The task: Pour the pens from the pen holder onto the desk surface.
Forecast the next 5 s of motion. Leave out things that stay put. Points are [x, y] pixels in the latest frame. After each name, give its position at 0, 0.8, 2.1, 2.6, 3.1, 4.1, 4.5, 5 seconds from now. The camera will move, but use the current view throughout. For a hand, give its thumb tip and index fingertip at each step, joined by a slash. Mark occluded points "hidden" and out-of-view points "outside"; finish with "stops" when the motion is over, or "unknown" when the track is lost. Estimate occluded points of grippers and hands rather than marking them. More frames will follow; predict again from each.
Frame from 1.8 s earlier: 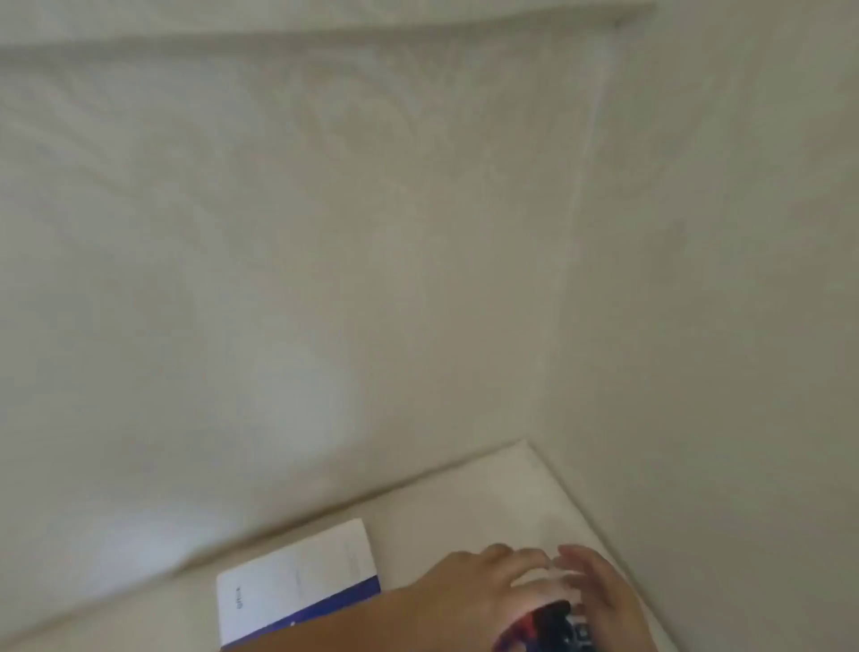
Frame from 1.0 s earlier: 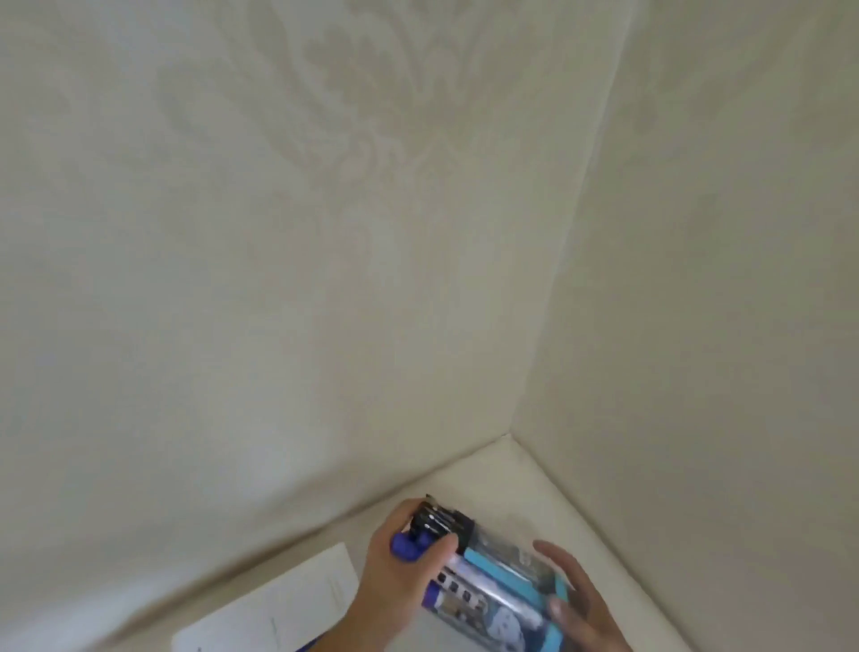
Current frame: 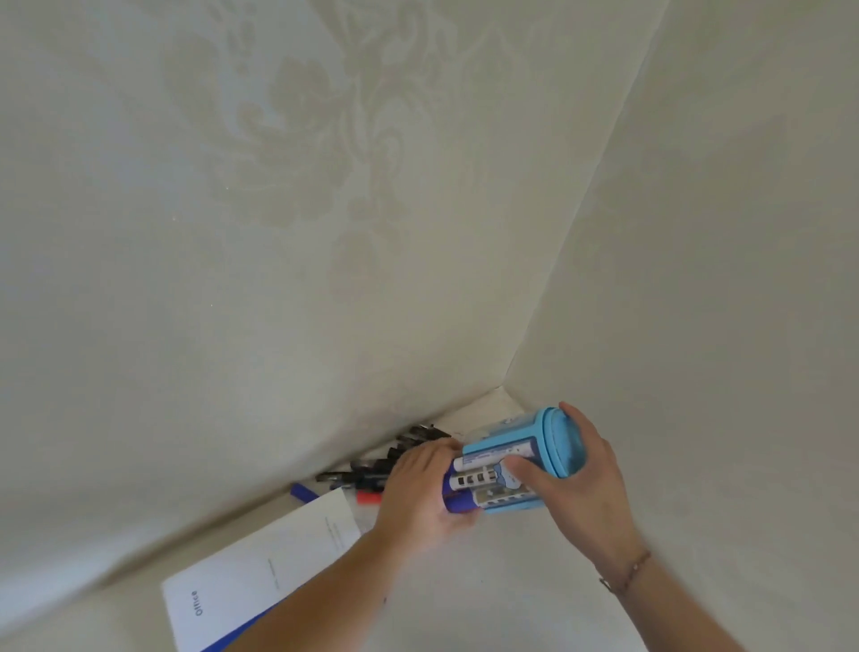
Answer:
blue pen holder: [521, 461] [529, 456] [562, 444] [561, 458] [561, 472] [587, 450] [511, 423] [501, 426]
bunch of pens and markers: [429, 473] [432, 456] [438, 465] [429, 483] [429, 483] [444, 482] [450, 537] [440, 551]
blue-capped marker with block lettering: hidden hidden [461, 479] [476, 509] stops
left hand: [483, 517]/[466, 450] [484, 489]/[476, 440] [467, 481]/[445, 449] unknown
right hand: [510, 463]/[557, 399] [514, 476]/[565, 408] [554, 431]/[597, 412] unknown

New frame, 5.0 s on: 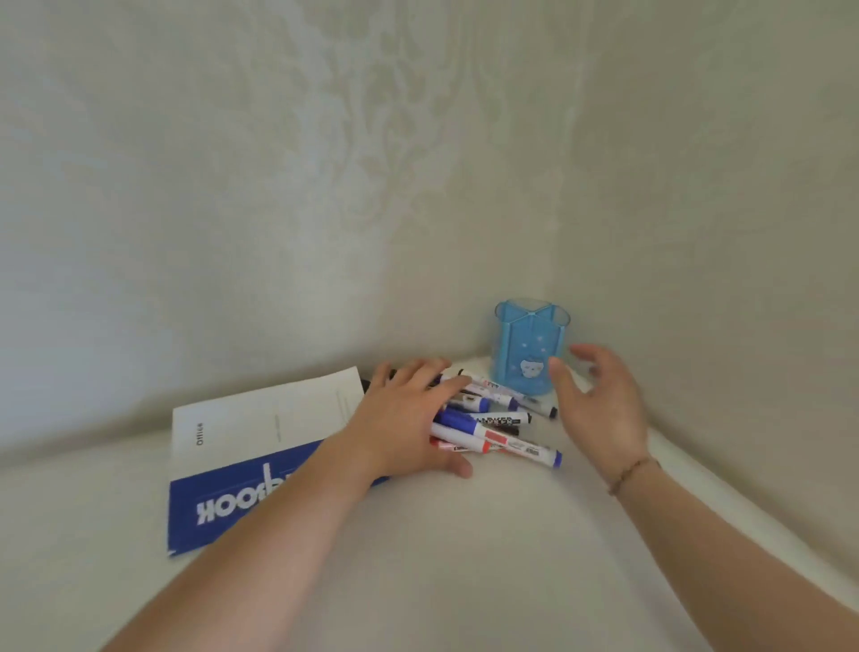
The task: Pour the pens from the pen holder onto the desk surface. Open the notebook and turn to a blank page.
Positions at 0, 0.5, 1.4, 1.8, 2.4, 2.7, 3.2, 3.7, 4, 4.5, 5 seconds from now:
blue and white notebook: [268, 454] [290, 446] [285, 470] [250, 549] [541, 608] [558, 544] stops
bunch of pens and markers: [456, 414] [423, 398] [427, 410] [427, 410] [427, 410] [436, 409] [425, 399] [409, 403] [393, 401] [401, 399] [390, 416]
black-capped marker: [483, 404] [483, 404] [483, 404] [483, 404] [483, 404] [483, 404] [483, 404] [446, 417] [421, 413] [432, 423] [424, 423]
white marker with black ends: [519, 395] [519, 395] [519, 395] [519, 395] [519, 395] [519, 395] [521, 406] [497, 406] [477, 379] [500, 388] [515, 406]
blue-capped marker with block lettering: [508, 442] [508, 442] [508, 442] [508, 442] [498, 443] [486, 447] [427, 433] [403, 435] [379, 432] [367, 433] [350, 435]
left hand: [475, 469]/[468, 373] [323, 493]/[312, 445] [269, 502]/[289, 486] [196, 607]/[236, 562] outside/[505, 644] [406, 467]/[413, 396] [407, 407]/[402, 372] [398, 418]/[423, 390] [362, 396]/[396, 377] [399, 428]/[419, 423] [445, 489]/[455, 465]
right hand: [551, 358]/[571, 345] [426, 428]/[437, 377] [374, 460]/[373, 451] [383, 437]/[388, 426] [544, 454]/[548, 441] [542, 453]/[533, 436] [525, 420]/[519, 400] [504, 391]/[489, 375] [491, 394]/[486, 391] [520, 406]/[523, 405] [568, 461]/[586, 462]

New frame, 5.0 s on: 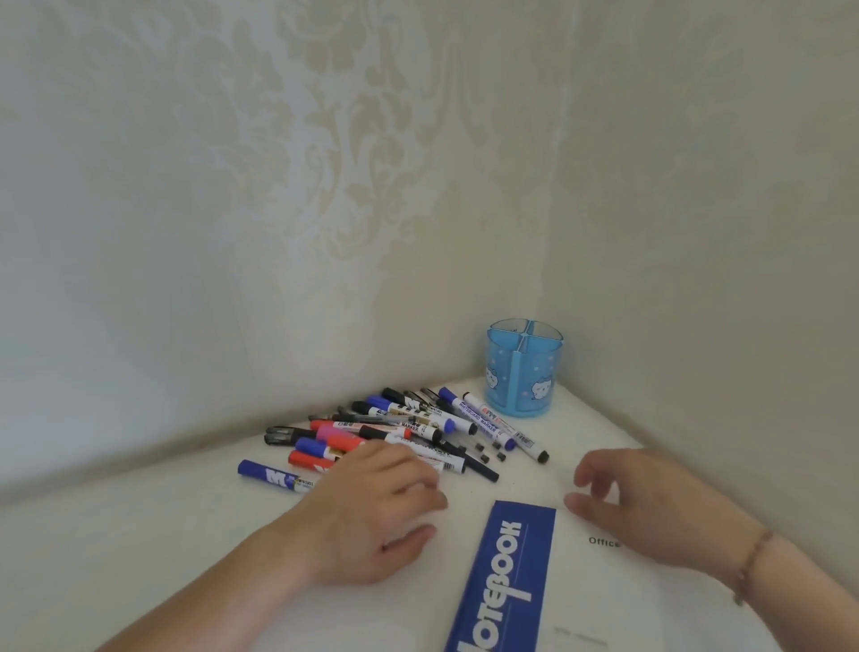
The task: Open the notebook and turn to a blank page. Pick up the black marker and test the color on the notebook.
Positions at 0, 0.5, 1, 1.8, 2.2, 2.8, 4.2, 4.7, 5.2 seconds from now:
blue and white notebook: [557, 589] [578, 618] [499, 623] [488, 621] [484, 619] outside outside stops
black-capped marker: [413, 449] [413, 449] [413, 449] [413, 449] [413, 449] [413, 449] [523, 478] [574, 501] [598, 617]
left hand: [436, 525]/[447, 499] outside/[575, 574] [436, 630]/[481, 642] [493, 609]/[464, 545] [378, 534]/[372, 463] [361, 478]/[375, 440] [489, 485]/[492, 477] [509, 608]/[508, 530] outside/[478, 568]
right hand: [562, 490]/[580, 490] [649, 461]/[623, 468] [623, 520]/[605, 510] [582, 584]/[570, 509] [595, 594]/[554, 524] outside/[438, 613] [496, 466]/[514, 474] [541, 494]/[567, 503] [523, 605]/[579, 648]

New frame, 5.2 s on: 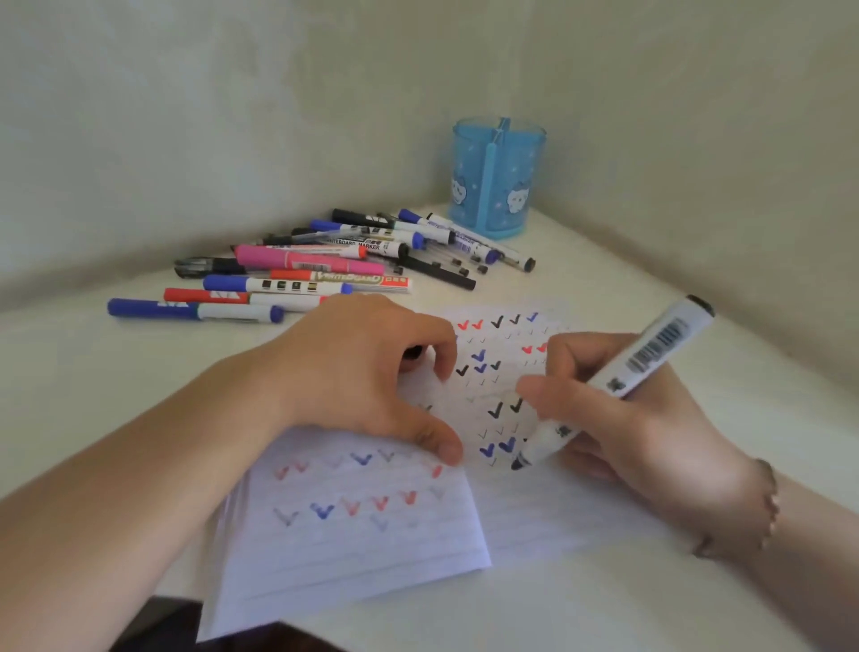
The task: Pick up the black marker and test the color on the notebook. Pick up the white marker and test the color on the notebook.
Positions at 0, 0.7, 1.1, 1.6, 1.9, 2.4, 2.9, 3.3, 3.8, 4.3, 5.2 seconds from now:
black-capped marker: [613, 383] [596, 409] [615, 344] [559, 339] [553, 347] [555, 321] [565, 295] hidden hidden hidden hidden
white marker with black ends: [482, 242] [482, 242] [482, 242] [482, 242] [482, 242] [482, 242] [482, 242] [482, 242] [482, 242] [482, 242] [530, 208]
left hand: [471, 464]/[456, 372] [465, 451]/[482, 371] [456, 337]/[494, 318] [478, 336]/[492, 325] [470, 329]/[476, 342] [447, 379]/[452, 369] [360, 278]/[362, 281] unknown
right hand: [518, 387]/[584, 422] [507, 427]/[563, 435] [561, 352]/[543, 346] [560, 337]/[529, 326] [535, 348]/[502, 334] [549, 314]/[581, 308] [605, 220]/[594, 262] unknown

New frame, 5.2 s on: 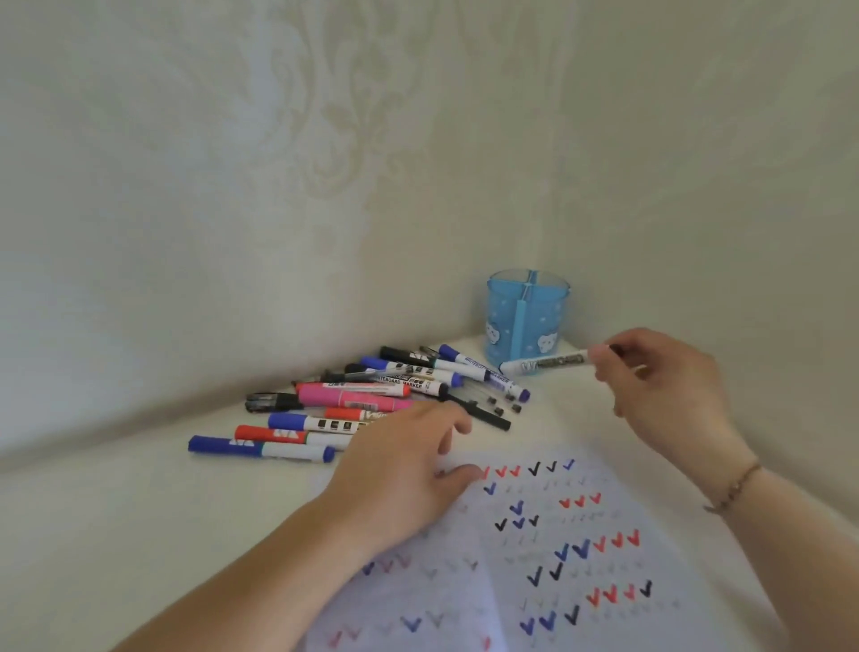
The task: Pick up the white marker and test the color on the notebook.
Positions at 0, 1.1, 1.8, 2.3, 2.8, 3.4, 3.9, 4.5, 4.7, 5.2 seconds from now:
white marker with black ends: [557, 360] [618, 404] [675, 559] [674, 551] [675, 494] [617, 480] [605, 485] [603, 493] [599, 485] [541, 470]
left hand: [496, 459]/[482, 424] [526, 596]/[508, 533] [520, 631]/[524, 539] [514, 602]/[531, 529] [508, 511]/[517, 453] [515, 493]/[529, 444] [512, 494]/[525, 435] [509, 483]/[526, 455] [518, 489]/[530, 452] [500, 471]/[515, 419]
right hand: [593, 345]/[598, 363] [556, 421]/[565, 429] [573, 571]/[642, 599] [586, 568]/[653, 602] [667, 502]/[643, 498] [626, 515]/[600, 494] [615, 507]/[574, 491] [592, 517]/[563, 493] [600, 500]/[562, 485] [579, 493]/[571, 476]

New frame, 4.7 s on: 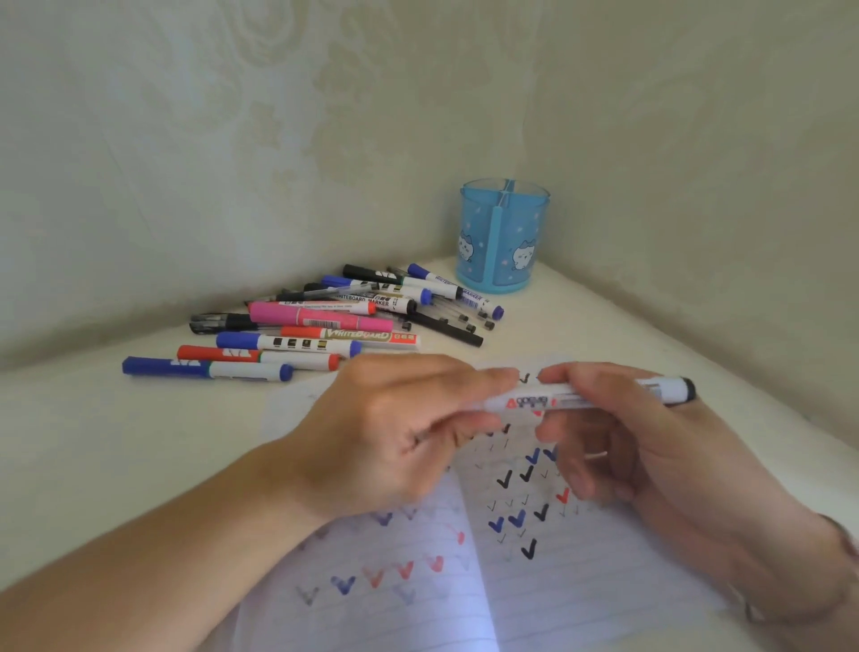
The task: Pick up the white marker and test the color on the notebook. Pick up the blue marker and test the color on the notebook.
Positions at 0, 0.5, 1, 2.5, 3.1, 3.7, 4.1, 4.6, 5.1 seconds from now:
white marker with black ends: [570, 397] [514, 384] [618, 328] [627, 331] stops
blue whiteboard marker: [456, 292] [456, 292] [456, 292] [540, 383] hidden hidden hidden hidden hidden
left hand: [489, 394]/[502, 354] [470, 381]/[486, 326] [466, 395]/[452, 291] [501, 389]/[484, 395] unknown
right hand: [578, 389]/[536, 385] [552, 399]/[544, 384] [653, 344]/[650, 345] [521, 379]/[524, 385] unknown

